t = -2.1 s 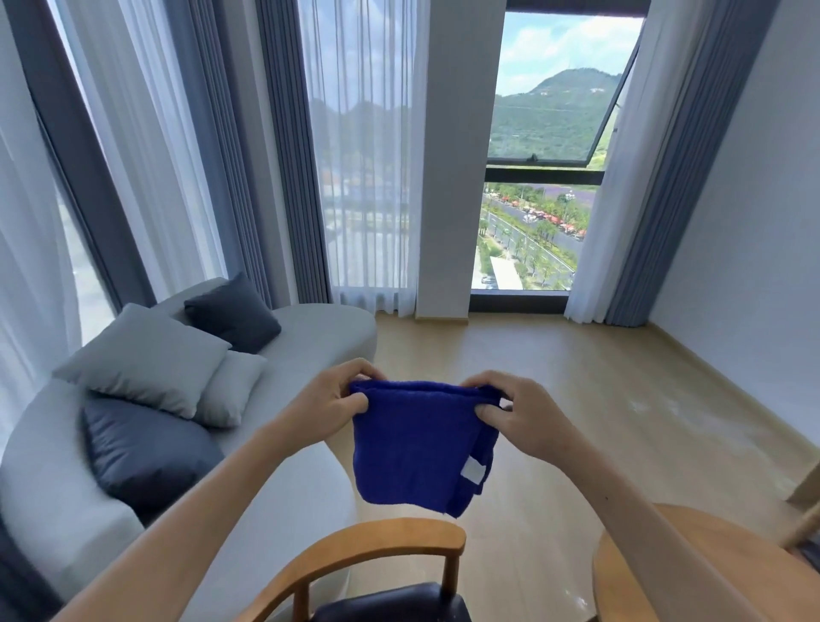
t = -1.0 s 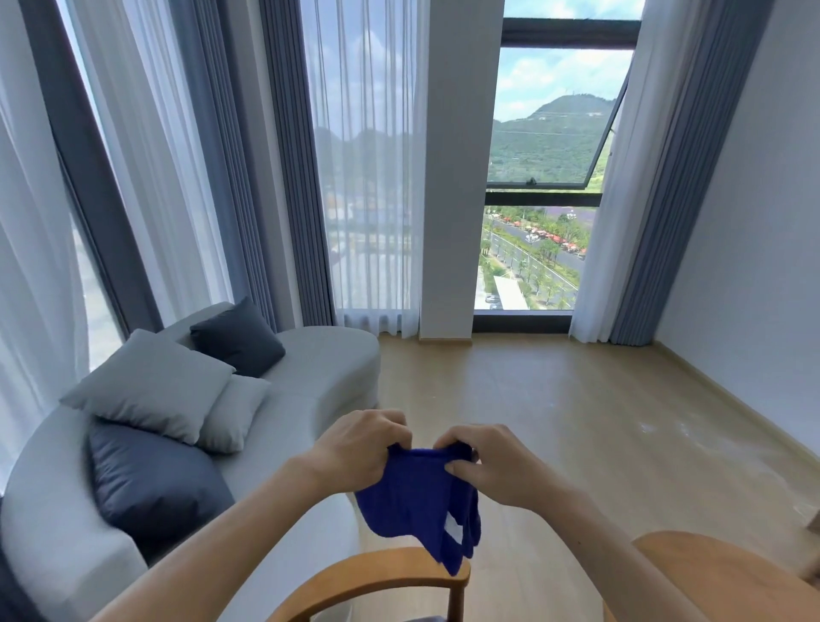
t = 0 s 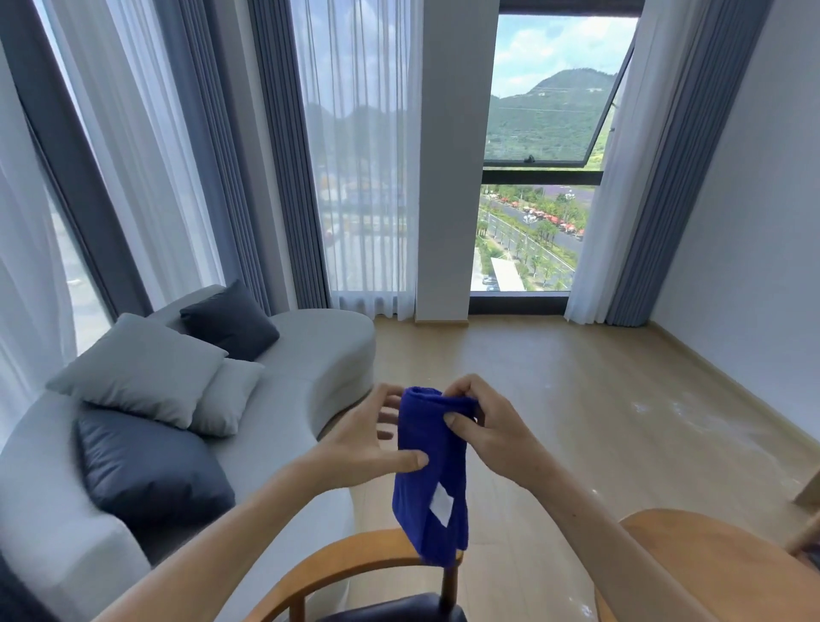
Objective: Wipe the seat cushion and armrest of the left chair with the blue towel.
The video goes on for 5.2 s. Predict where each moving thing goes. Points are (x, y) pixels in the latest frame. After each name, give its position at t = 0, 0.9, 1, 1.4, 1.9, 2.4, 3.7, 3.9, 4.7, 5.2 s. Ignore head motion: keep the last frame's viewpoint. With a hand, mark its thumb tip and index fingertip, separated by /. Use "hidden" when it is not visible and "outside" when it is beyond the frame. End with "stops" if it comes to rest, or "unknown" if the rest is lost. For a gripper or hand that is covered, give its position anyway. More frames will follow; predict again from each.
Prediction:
blue towel: (432, 472) (416, 612) outside outside outside outside outside outside outside outside
left hand: (430, 457)/(420, 399) (330, 532)/(323, 526) (337, 544)/(329, 532) (366, 549)/(357, 535) (375, 532)/(359, 522) (379, 533)/(364, 529) (379, 534)/(364, 538) (379, 527)/(365, 528) (288, 602)/(283, 567) (287, 597)/(283, 562)
right hand: (445, 411)/(441, 404) outside/(416, 587) outside/(411, 607) outside outside outside outside outside/(485, 621) outside outside

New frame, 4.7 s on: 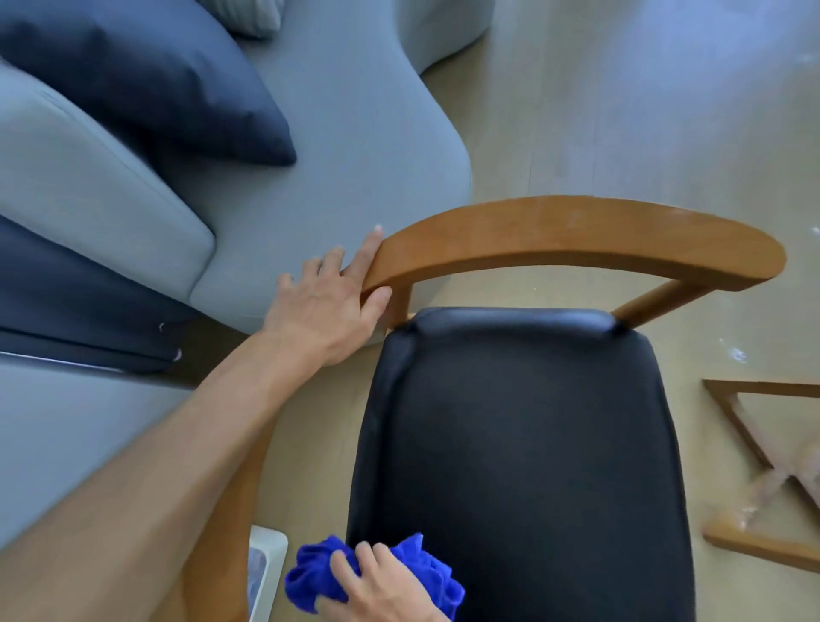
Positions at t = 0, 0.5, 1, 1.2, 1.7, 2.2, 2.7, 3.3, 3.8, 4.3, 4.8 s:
blue towel: (372, 575) (403, 437) (617, 455) (527, 512) (598, 537) outside outside outside outside outside (218, 385)
left hand: (388, 280)/(374, 223) (385, 272)/(374, 215) (368, 302)/(355, 241) (333, 351)/(316, 284) (336, 596)/(330, 517) (324, 603)/(309, 531) (323, 615)/(303, 542) (333, 621)/(317, 557) outside/(336, 568) outside outside
right hand: (354, 580)/(348, 593) (407, 463)/(380, 428) (636, 477)/(599, 424) (525, 545)/(500, 494) (621, 564)/(570, 529) outside outside outside outside outside (200, 385)/(182, 327)

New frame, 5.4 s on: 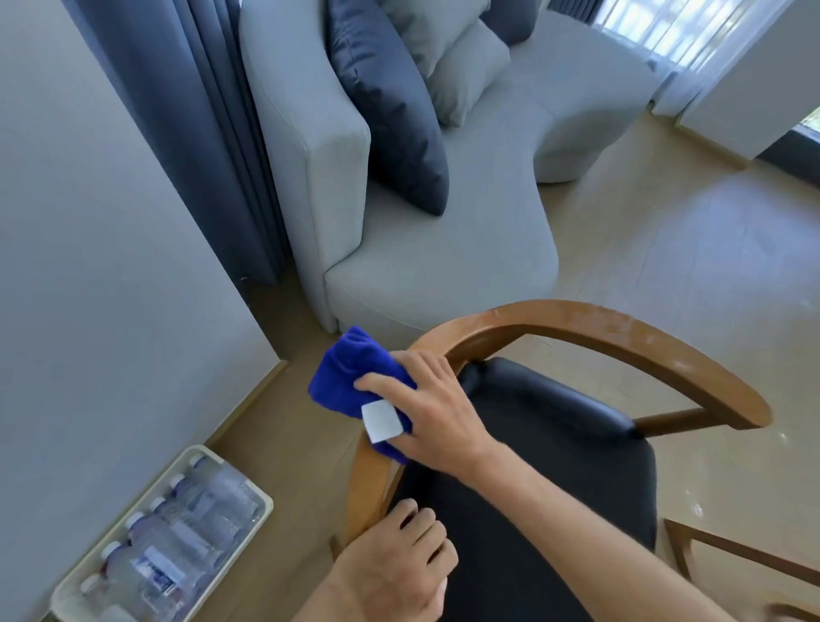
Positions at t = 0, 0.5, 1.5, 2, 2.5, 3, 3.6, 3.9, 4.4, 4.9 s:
blue towel: (372, 387) (364, 423) (407, 455) (369, 583) (383, 467) (387, 413) (368, 550) outside outside outside
left hand: (434, 587)/(434, 567) (445, 578)/(437, 554) (401, 466)/(376, 411) outside/(401, 583) (405, 496)/(402, 446) (416, 432)/(404, 378) (402, 570)/(396, 514) outside outside outside
right hand: (370, 422)/(358, 378) (364, 452)/(343, 412) (418, 553)/(444, 527) outside outside outside outside outside outside outside

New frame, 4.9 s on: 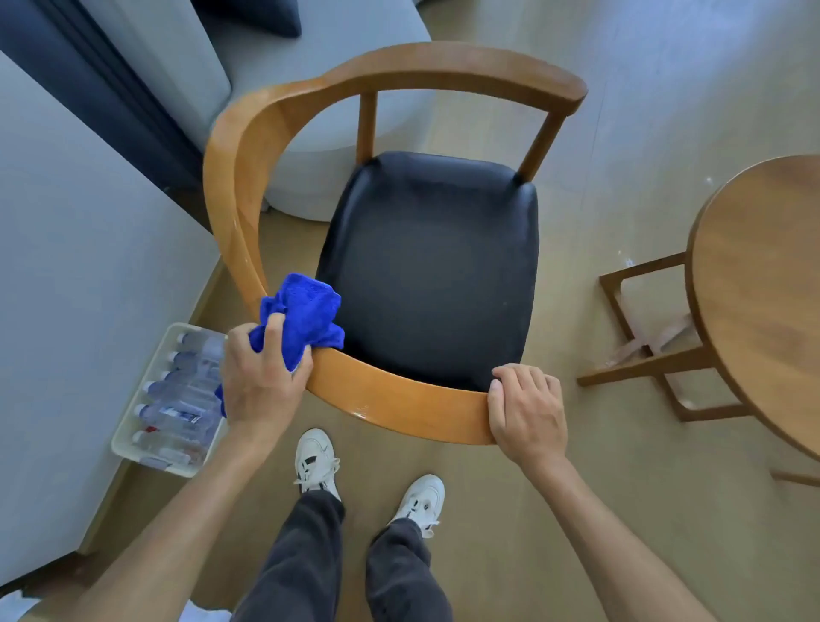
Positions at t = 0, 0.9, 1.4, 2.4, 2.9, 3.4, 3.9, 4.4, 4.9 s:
blue towel: (288, 331) (261, 285) (202, 203) (247, 108) (209, 155) (226, 133) (242, 85) (249, 109) (384, 175)
left hand: (308, 352)/(280, 320) (277, 315)/(261, 264) (193, 205)/(182, 202) (237, 95)/(244, 102) (200, 137)/(213, 145) (222, 120)/(220, 124) (258, 83)/(242, 54) (275, 119)/(261, 88) (400, 180)/(390, 143)
right hand: (504, 379)/(499, 384) (418, 372)/(423, 383) (261, 303)/(281, 289) (219, 267)/(252, 219) (219, 258)/(258, 218) (257, 255)/(290, 211) (216, 286)/(253, 243) (321, 287)/(323, 285) (422, 287)/(451, 259)

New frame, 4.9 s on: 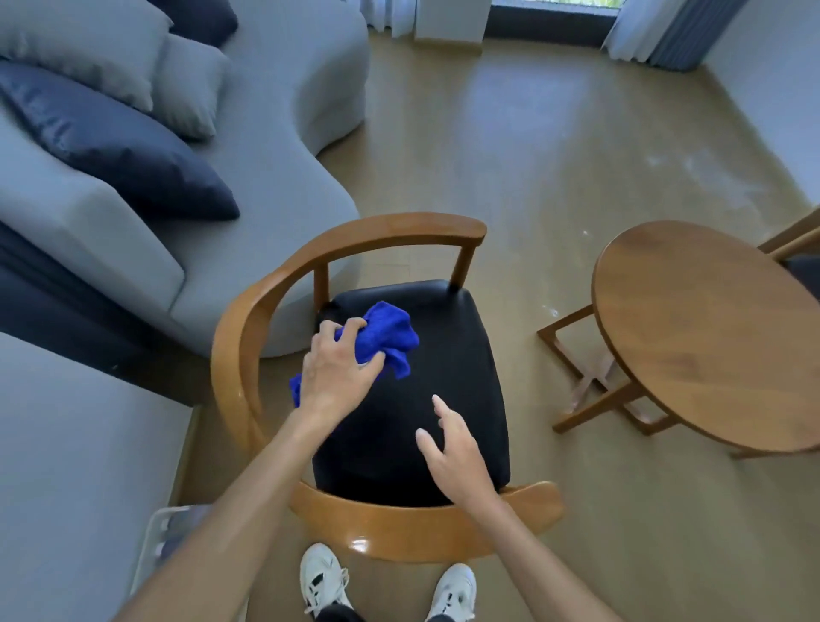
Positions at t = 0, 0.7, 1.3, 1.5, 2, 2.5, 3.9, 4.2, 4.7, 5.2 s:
blue towel: (365, 349) (755, 131) outside outside outside outside outside outside outside outside
left hand: (380, 351)/(363, 322) outside outside outside outside outside outside outside outside outside
right hand: (420, 427)/(433, 393) outside outside outside unknown

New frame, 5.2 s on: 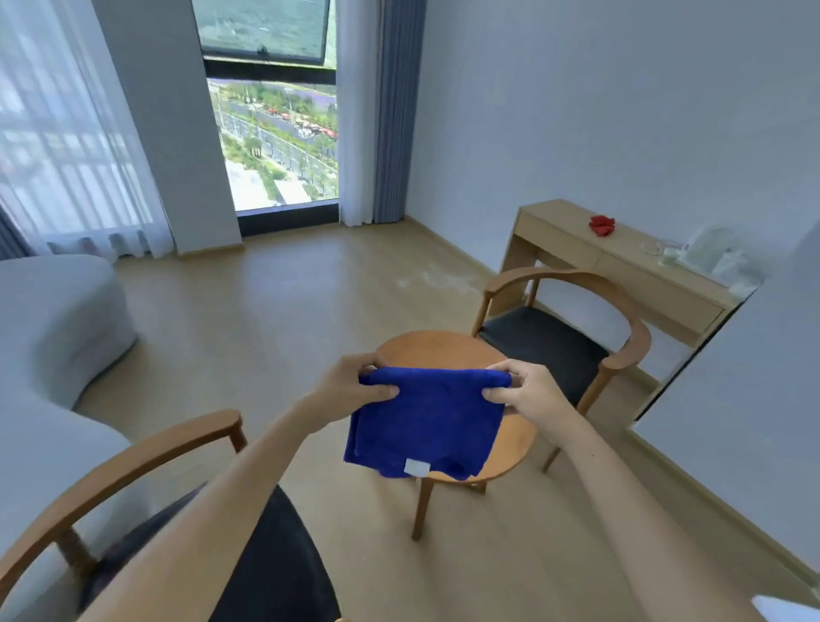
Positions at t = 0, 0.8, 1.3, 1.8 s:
blue towel: (427, 421) (552, 394) (543, 377) (491, 373)
left hand: (393, 387)/(390, 384) (523, 385)/(527, 381) (516, 378)/(516, 375) (464, 365)/(454, 363)
right hand: (483, 393)/(479, 379) (580, 380)/(578, 375) (561, 363)/(556, 361) (503, 351)/(492, 345)

